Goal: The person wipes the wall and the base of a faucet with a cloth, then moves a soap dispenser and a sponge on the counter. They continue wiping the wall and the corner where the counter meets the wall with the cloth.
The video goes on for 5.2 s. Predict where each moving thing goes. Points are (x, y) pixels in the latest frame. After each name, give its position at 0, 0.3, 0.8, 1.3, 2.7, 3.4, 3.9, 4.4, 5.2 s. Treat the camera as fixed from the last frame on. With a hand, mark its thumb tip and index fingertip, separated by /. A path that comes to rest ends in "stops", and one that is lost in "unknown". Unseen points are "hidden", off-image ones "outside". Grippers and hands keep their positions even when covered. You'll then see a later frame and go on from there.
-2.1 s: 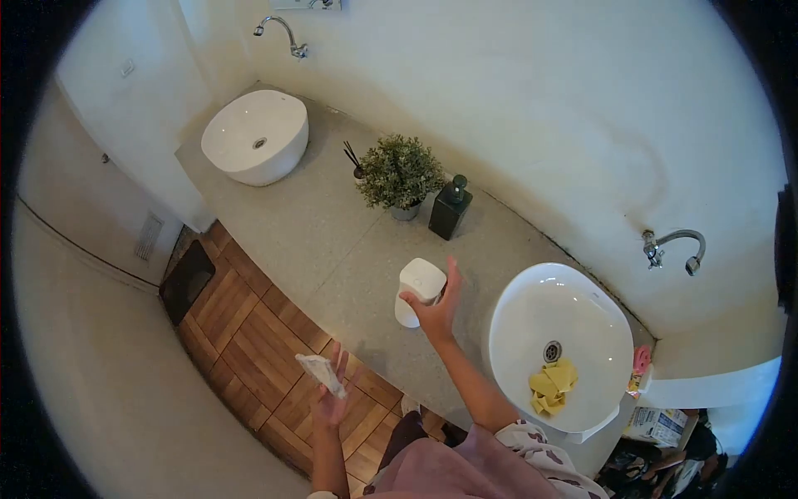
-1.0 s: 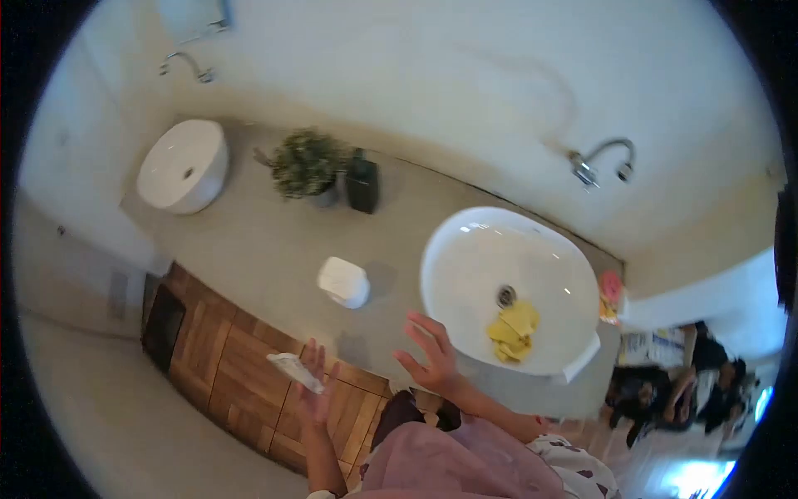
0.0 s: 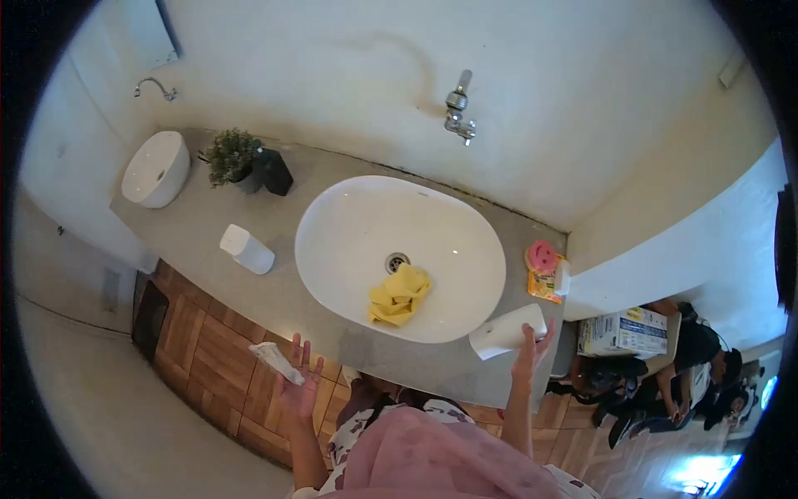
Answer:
white soap dispenser: (507, 332) (539, 316) (188, 300) (187, 273) (207, 251) stops
white wiping cloth: (277, 362) (304, 363) (202, 348) (161, 274) (270, 294) (553, 228) (546, 230) (546, 231) (564, 223)
left hand: (278, 373)/(283, 341) (307, 371)/(314, 345) (206, 355)/(217, 325) (161, 282)/(167, 257) (246, 301)/(264, 280) (405, 303)/(391, 290) (420, 299)/(399, 290) (414, 303)/(403, 290) (420, 297)/(406, 291)
right hand: (527, 325)/(551, 317) (570, 321)/(597, 287) (234, 345)/(251, 260) (213, 302)/(220, 266) (295, 303)/(295, 288) (568, 224)/(564, 222) (552, 237)/(555, 239) (549, 242)/(556, 240) (572, 221)/(577, 222)

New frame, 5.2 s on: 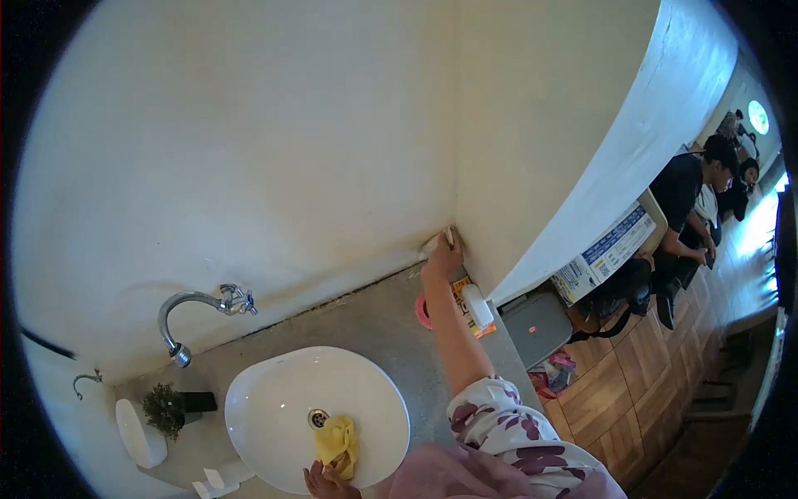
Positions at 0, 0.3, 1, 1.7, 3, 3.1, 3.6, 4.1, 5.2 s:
white wiping cloth: (436, 243) (430, 255) (420, 261) (433, 257) (404, 270) (384, 279) (393, 269) (390, 263) (379, 282)
left hand: (328, 472)/(321, 465) (331, 471)/(321, 464) (335, 472)/(322, 463) (327, 469)/(320, 463) (328, 463)/(301, 465) stops
right hand: (443, 235)/(451, 227) (437, 266)/(446, 252) (428, 253)/(433, 252) (442, 248)/(454, 252) (420, 262)/(431, 263) (394, 274)/(406, 273) (398, 258)/(410, 256) (393, 259)/(401, 250) (384, 275)/(389, 271)

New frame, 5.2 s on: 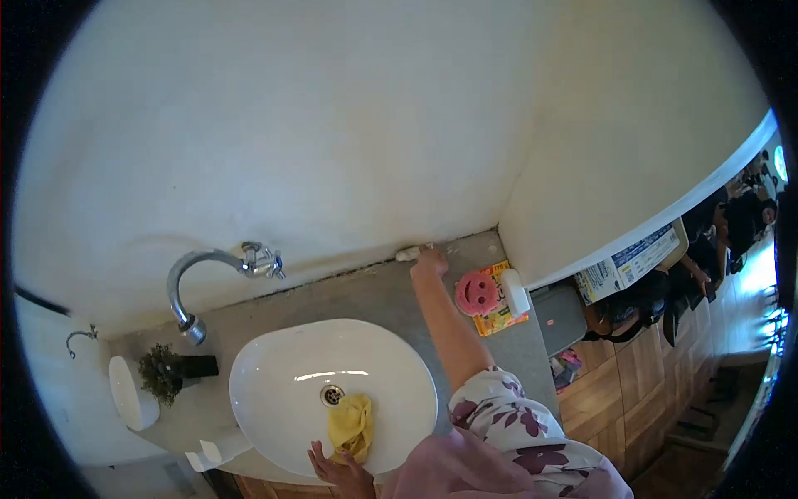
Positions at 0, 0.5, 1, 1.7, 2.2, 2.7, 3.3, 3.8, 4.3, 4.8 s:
white wiping cloth: (411, 253) (404, 254) (390, 250) (386, 263) (380, 267) (381, 262) (391, 263) (409, 255) (479, 232) (478, 234)
right hand: (418, 247)/(423, 243) (414, 264)/(415, 251) (403, 245)/(410, 240) (392, 260)/(399, 246) (386, 261)/(391, 257) (395, 267)/(393, 254) (408, 261)/(416, 257) (421, 249)/(432, 249) (474, 235)/(481, 225) (482, 219)/(484, 220)

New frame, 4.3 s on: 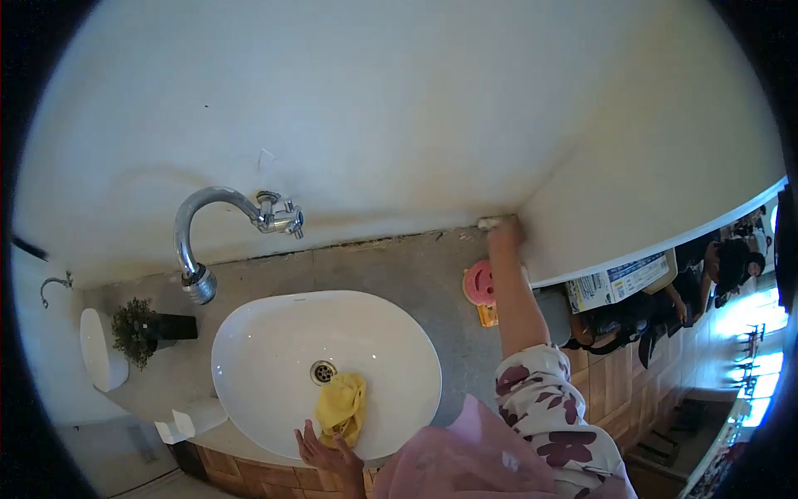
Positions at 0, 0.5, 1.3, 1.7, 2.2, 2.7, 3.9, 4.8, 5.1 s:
white wiping cloth: (493, 223) (493, 225) (486, 224) (459, 224) (455, 208) (407, 205) (376, 416) (445, 349) (545, 188)
left hand: (333, 432)/(306, 424) (337, 432)/(311, 424) (337, 435)/(312, 424) (334, 435)/(313, 424) (336, 435)/(311, 425) (333, 434)/(311, 424) (394, 432)/(366, 404) (374, 436)/(349, 417) (336, 443)/(317, 434)
right hand: (488, 226)/(496, 217) (500, 211)/(500, 213) (482, 229)/(488, 218) (456, 233)/(459, 218) (470, 226)/(462, 205) (416, 225)/(402, 216) (415, 411)/(406, 385) (428, 361)/(437, 339) (538, 185)/(556, 179)

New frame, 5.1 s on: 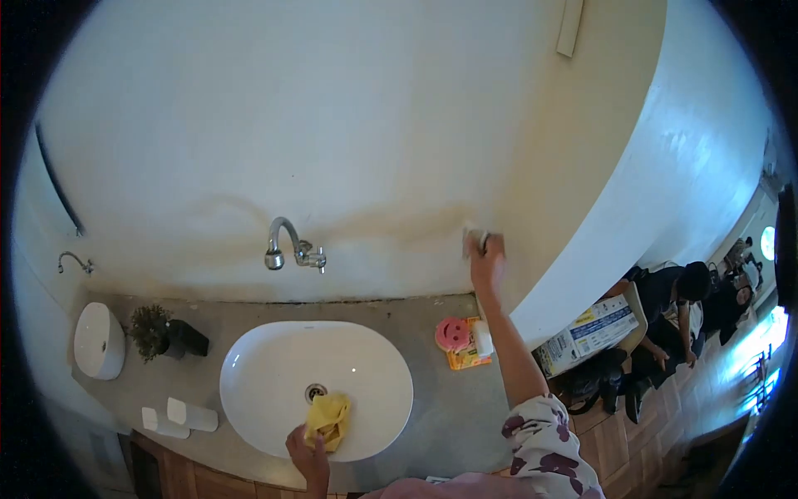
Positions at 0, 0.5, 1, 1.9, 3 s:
white wiping cloth: (475, 242) (434, 260) (425, 230) (394, 274) (497, 131)
right hand: (470, 241)/(482, 237) (438, 267)/(432, 258) (432, 238)/(423, 227) (400, 282)/(391, 274) (498, 142)/(494, 123)

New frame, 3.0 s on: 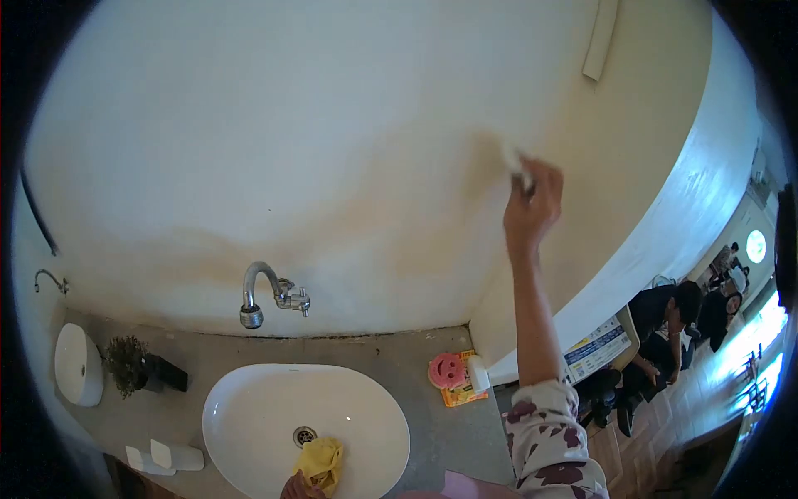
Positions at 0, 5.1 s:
white wiping cloth: (516, 166) (461, 236)
right hand: (516, 178)/(515, 156) (454, 243)/(466, 233)

